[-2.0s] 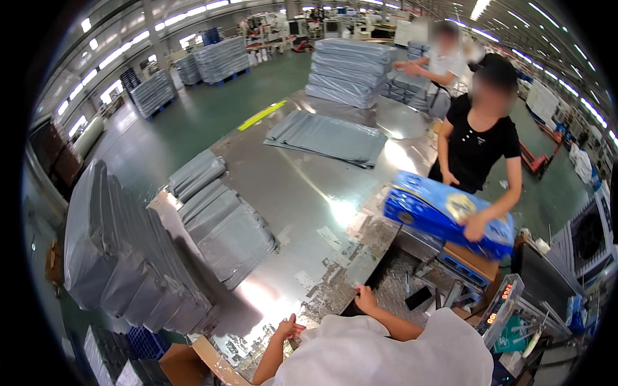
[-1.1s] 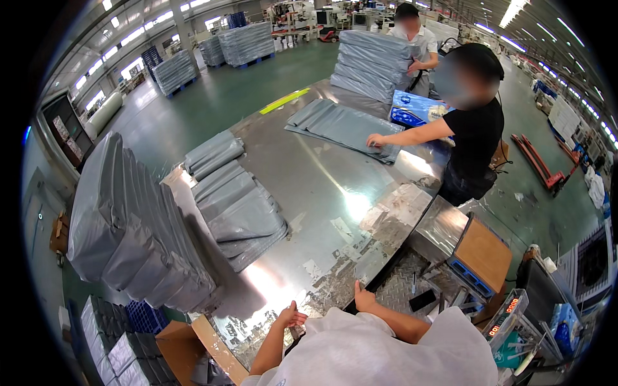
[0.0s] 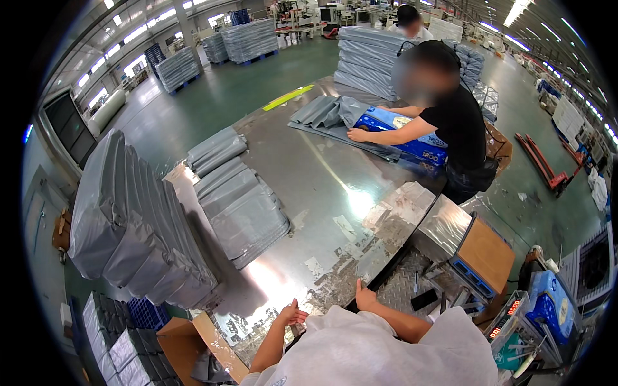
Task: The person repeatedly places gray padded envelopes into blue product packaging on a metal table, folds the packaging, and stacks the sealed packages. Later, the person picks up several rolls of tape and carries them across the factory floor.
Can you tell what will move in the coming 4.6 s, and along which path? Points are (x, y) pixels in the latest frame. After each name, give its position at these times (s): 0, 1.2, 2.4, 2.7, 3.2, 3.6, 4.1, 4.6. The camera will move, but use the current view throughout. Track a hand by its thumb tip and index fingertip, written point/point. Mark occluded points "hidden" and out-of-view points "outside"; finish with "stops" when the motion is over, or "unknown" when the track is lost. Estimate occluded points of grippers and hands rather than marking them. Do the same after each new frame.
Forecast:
blue tissue pack: (552, 307) (552, 307) (454, 241) (348, 243) (312, 258) (284, 278) (273, 275) (273, 272)
gray plastic mailer bag: (249, 225) (249, 225) (249, 225) (249, 225) (249, 225) (249, 225) (249, 225) (242, 212)
left hand: (296, 299)/(306, 315) (296, 299)/(306, 315) (299, 306)/(310, 314) (301, 294)/(309, 298) (293, 272)/(285, 269) (260, 282)/(259, 281) (229, 247)/(229, 243) (230, 244)/(228, 238)
right hand: (360, 299)/(361, 279) (360, 296)/(361, 279) (396, 240)/(396, 238) (288, 223)/(289, 223) (319, 234)/(328, 229) (300, 261)/(305, 258) (275, 215)/(276, 214) (271, 209)/(271, 207)

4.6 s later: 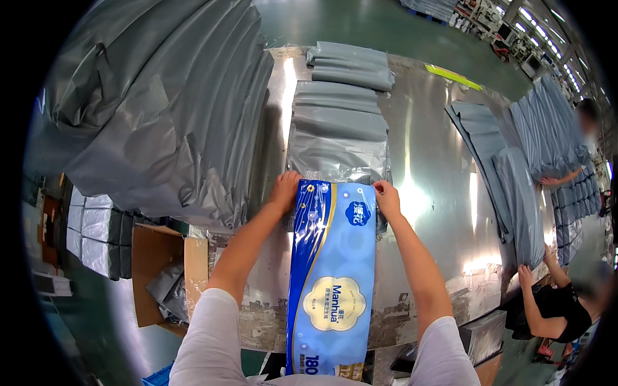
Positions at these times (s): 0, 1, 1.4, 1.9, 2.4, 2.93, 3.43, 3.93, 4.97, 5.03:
blue tissue pack: (331, 285) (329, 349) (333, 318) hidden hidden hidden hidden hidden hidden hidden
gray plastic mailer bag: (338, 161) (335, 241) (340, 229) (338, 232) (337, 234) (339, 231) (335, 242) (340, 223) (360, 205) (351, 212)
left hand: (295, 186)/(299, 178) (284, 336)/(282, 333) (290, 320)/(285, 318) (313, 328)/(313, 323) (345, 322)/(343, 310) (285, 312)/(282, 307) (205, 296)/(203, 292) (275, 297)/(280, 291) (264, 307)/(263, 265) (262, 351)/(253, 285)
right hand: (375, 188)/(377, 186) (363, 336)/(367, 332) (363, 322)/(369, 316) (360, 323)/(366, 328) (358, 327)/(353, 330) (362, 328)/(356, 326) (388, 327)/(390, 310) (377, 309)/(374, 301) (382, 302)/(372, 281) (394, 342)/(386, 301)

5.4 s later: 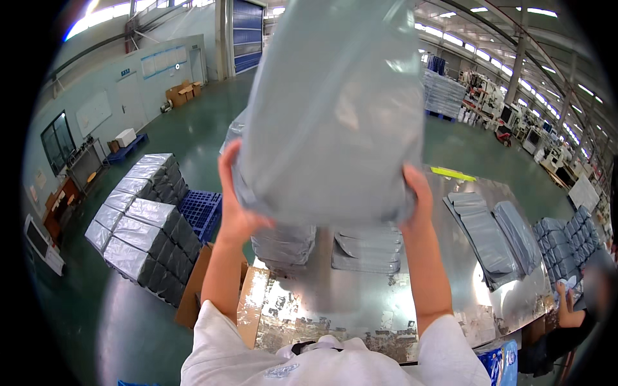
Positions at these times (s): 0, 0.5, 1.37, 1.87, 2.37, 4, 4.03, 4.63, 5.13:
gray plastic mailer bag: (330, 111) (268, 93) (284, 91) stops
blue tissue pack: (499, 365) (499, 365) outside (468, 354) (416, 308) (373, 279) (370, 280) (364, 277) (364, 253)
left hand: (278, 221)/(239, 141) (219, 108)/(226, 110) (284, 310)/(286, 302) (346, 316)/(351, 312) (368, 329)/(368, 328) (340, 320)/(336, 312) (336, 318)/(333, 311) (367, 218)/(365, 211) (352, 213)/(349, 208)
right hand: (408, 173)/(387, 157) (285, 124)/(306, 114) (482, 352)/(484, 351) (425, 300)/(426, 297) (445, 339)/(443, 345) (388, 328)/(390, 320) (389, 325)/(389, 320) (392, 228)/(392, 224) (383, 230)/(384, 226)

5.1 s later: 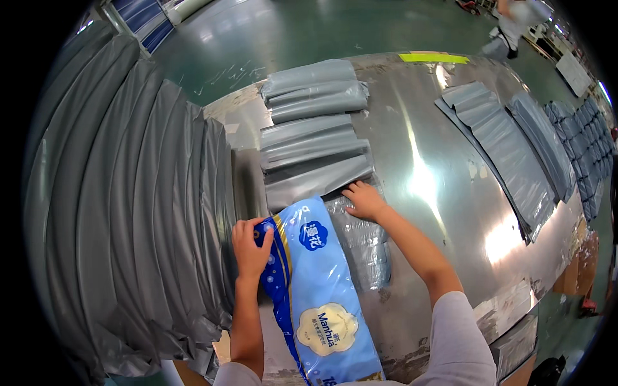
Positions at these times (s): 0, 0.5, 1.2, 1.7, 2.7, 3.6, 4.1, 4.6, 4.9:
blue tissue pack: (317, 299) (312, 315) (338, 320) (349, 310) (351, 381) hidden hidden hidden hidden
gray plastic mailer bag: (355, 227) (355, 227) (355, 227) (332, 194) (340, 291) (336, 289) (337, 305) (341, 296) (339, 296)
left hand: (270, 231)/(262, 222) (252, 243)/(244, 234) (293, 247)/(292, 235) (293, 218)/(293, 211) (311, 360)/(309, 357) (315, 368)/(310, 369) (361, 381)/(361, 375) (280, 371)/(278, 368) (231, 380)/(226, 377)
right hand: (349, 201)/(349, 193) (354, 245)/(352, 240) (364, 227)/(364, 225) (370, 205)/(371, 203) (390, 354)/(394, 352) (387, 361)/(395, 362) (388, 368)/(389, 370) (396, 367)/(391, 369) (408, 364)/(408, 355)

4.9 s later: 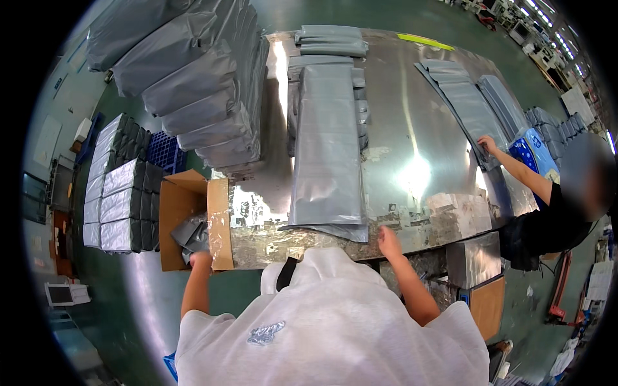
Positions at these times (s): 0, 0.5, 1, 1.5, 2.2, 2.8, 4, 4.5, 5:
gray plastic mailer bag: (328, 154) (328, 150) (330, 149) (330, 153) (328, 135) (328, 131) (221, 77) stops
left hand: (209, 255)/(204, 254) (281, 222)/(304, 215) (284, 224)/(298, 213) (289, 229)/(310, 225) (285, 204)/(285, 206) (301, 169)/(307, 169) (254, 209)/(259, 211) (310, 217)/(312, 220) (319, 218)/(317, 240)
right hand: (380, 238)/(380, 227) (368, 229)/(349, 223) (374, 232)/(361, 225) (377, 230)/(361, 225) (369, 199)/(368, 197) (357, 167)/(349, 169) (350, 205)/(346, 207) (385, 231)/(386, 230) (387, 249)/(388, 249)

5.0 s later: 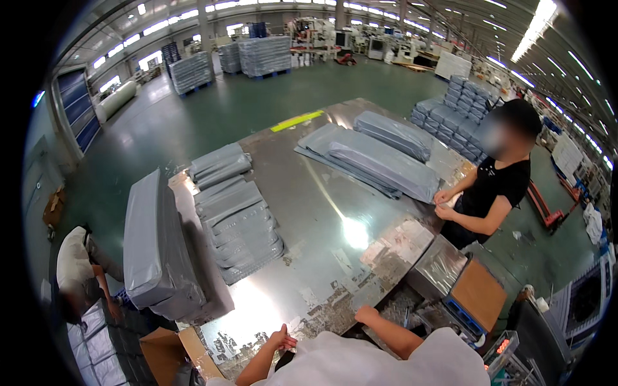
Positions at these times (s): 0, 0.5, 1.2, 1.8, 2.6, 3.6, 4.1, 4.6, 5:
left hand: (285, 324)/(296, 341) (286, 323)/(298, 339) (286, 323)/(297, 338) (286, 323)/(296, 339) (285, 324)/(296, 339) (282, 323)/(293, 339) (278, 321)/(287, 336) (277, 321)/(286, 336) (276, 308)/(283, 323)
right hand: (359, 315)/(362, 314) (358, 314)/(362, 315) (356, 316)/(361, 317) (357, 314)/(362, 315) (357, 315)/(362, 316) (353, 317)/(357, 317) (354, 327)/(359, 321) (357, 365)/(358, 364) (355, 367)/(355, 366)

